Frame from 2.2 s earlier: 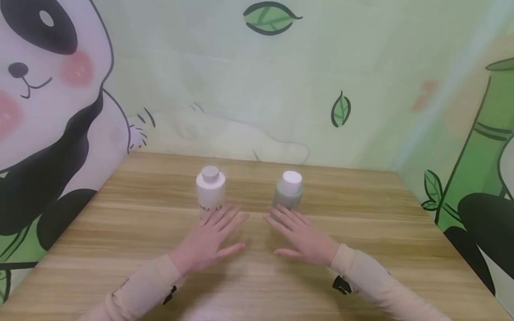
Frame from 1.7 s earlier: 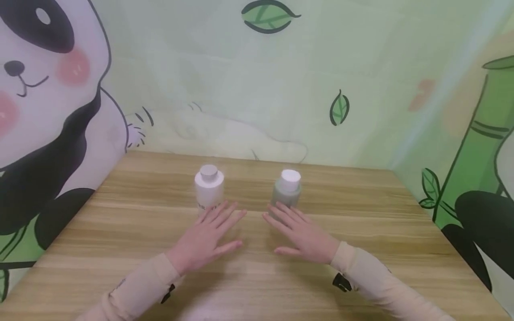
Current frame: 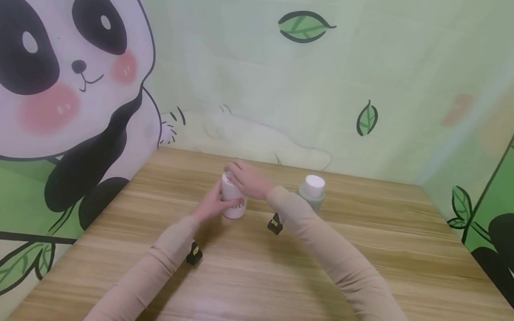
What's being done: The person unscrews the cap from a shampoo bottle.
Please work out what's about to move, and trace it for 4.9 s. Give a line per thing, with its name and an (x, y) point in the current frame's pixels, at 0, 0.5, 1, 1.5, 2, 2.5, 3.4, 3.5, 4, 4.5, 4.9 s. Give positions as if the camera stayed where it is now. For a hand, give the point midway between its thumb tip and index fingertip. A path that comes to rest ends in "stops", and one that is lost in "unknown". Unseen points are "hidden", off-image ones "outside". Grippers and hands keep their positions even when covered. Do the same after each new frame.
white shampoo bottle: (233, 196) (242, 212) (265, 230) stops
grey shampoo bottle cap: (231, 175) (252, 190) (282, 212) stops
left hand: (237, 186) (247, 202) (267, 222) stops
right hand: (225, 172) (246, 187) (279, 210) (277, 213) (277, 213) (281, 212) stops

